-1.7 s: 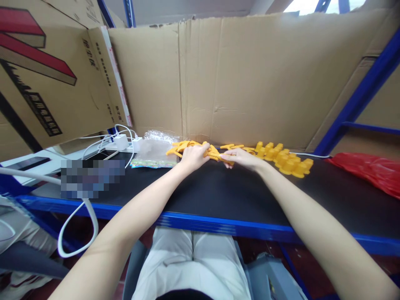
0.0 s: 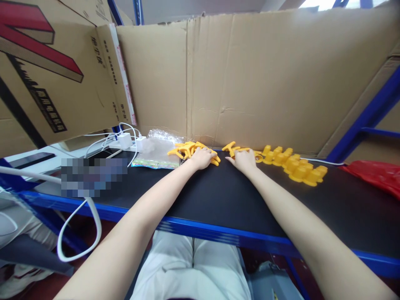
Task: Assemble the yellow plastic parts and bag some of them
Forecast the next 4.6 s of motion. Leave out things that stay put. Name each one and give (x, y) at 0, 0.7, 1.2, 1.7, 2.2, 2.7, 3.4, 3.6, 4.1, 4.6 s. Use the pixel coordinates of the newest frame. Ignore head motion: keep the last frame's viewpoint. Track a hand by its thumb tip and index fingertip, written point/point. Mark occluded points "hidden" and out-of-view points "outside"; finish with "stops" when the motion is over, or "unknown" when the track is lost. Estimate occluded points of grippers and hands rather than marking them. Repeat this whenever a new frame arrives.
yellow T-handle corkscrew: hidden hidden (201, 134) (203, 151) (213, 166) (214, 172) (211, 158) (211, 158) stops
yellow plastic sleeve: hidden hidden hidden hidden (281, 172) (255, 168) (241, 164) (238, 162) (233, 160) (230, 161)
left hand: (212, 158)/(216, 157) (210, 148)/(212, 137) (208, 137)/(203, 133) (210, 153)/(207, 148) (210, 160)/(208, 161) (212, 171)/(208, 169) (210, 162)/(206, 159) (207, 163)/(205, 161) stops
right hand: (227, 157)/(236, 157) (245, 146)/(250, 145) unknown

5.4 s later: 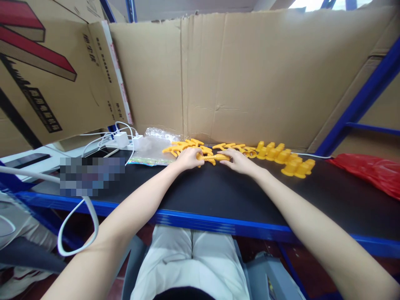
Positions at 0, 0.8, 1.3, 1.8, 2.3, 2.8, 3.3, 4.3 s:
right hand: (222, 162)/(217, 152) (223, 159)/(224, 156) (228, 148)/(226, 166) (225, 149)/(227, 164) (223, 160)/(224, 156) (223, 155)/(222, 159) (224, 159)/(221, 151) (224, 157)/(223, 153)

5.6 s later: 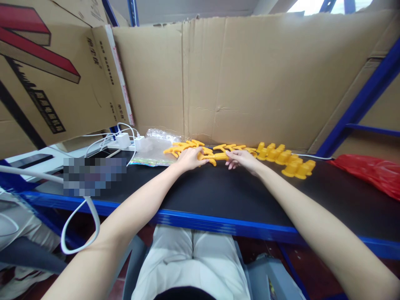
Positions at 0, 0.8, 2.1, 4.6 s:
yellow T-handle corkscrew: (207, 156) (221, 146) (225, 146) (215, 147)
yellow plastic sleeve: (221, 157) (229, 150) (231, 151) (223, 152)
yellow plastic sleeve: (289, 170) (289, 170) (289, 170) (276, 168)
left hand: (209, 161)/(202, 156) (206, 167)/(211, 162) (206, 167)/(211, 162) (201, 147)/(201, 142)
right hand: (224, 153)/(225, 159) (227, 150)/(225, 143) (228, 154)/(229, 154) (276, 164)/(276, 165)

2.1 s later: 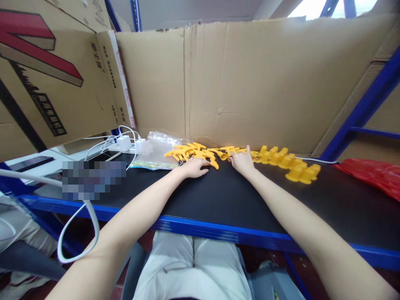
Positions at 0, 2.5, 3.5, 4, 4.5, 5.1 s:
yellow T-handle corkscrew: (227, 149) (217, 150) stops
yellow plastic sleeve: (233, 154) (224, 156) stops
yellow T-handle corkscrew: hidden (199, 149) (196, 151) (199, 157) (202, 154) (205, 157)
yellow plastic sleeve: (294, 174) (279, 173) (241, 168) (238, 168) (230, 160) (230, 161)
left hand: (208, 170)/(212, 165) (203, 150)/(202, 145) (200, 151)/(195, 140) (202, 152)/(198, 145) (200, 153)/(197, 144) (204, 159)/(202, 150)
right hand: (230, 157)/(231, 157) (279, 168)/(279, 169) (242, 172)/(240, 171) (238, 171)/(236, 168) (234, 165)/(225, 154) (229, 159)/(235, 157)

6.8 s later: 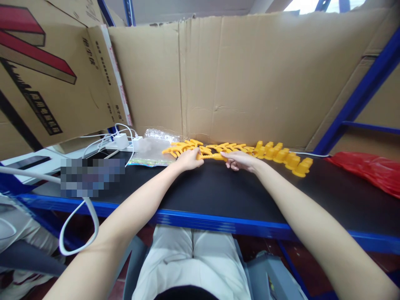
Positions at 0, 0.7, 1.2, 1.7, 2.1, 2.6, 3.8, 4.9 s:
right hand: (220, 154)/(225, 161) (226, 144)/(226, 162) (223, 151)/(222, 158) (223, 158)/(220, 149) (223, 155)/(221, 155) (223, 156)/(221, 150) stops

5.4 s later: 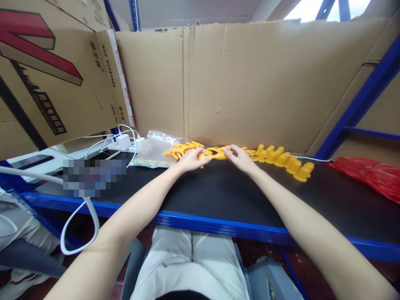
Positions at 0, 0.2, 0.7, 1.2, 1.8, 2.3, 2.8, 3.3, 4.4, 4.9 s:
yellow T-handle corkscrew: (204, 157) (204, 158) (204, 158) (204, 158) (205, 158) (205, 158) (205, 159) (205, 157) (212, 144) (216, 148)
left hand: (211, 159)/(204, 158) (212, 159)/(206, 158) (212, 161)/(205, 157) (212, 160)/(206, 156) (212, 161)/(206, 157) (212, 161)/(207, 157) (213, 162)/(207, 158) (211, 162)/(207, 154) (201, 166)/(206, 158) (201, 166)/(205, 158)
right hand: (223, 150)/(227, 155) (226, 148)/(229, 158) (228, 151)/(230, 161) (224, 148)/(228, 159) (228, 150)/(233, 159) (228, 151)/(234, 159) unknown

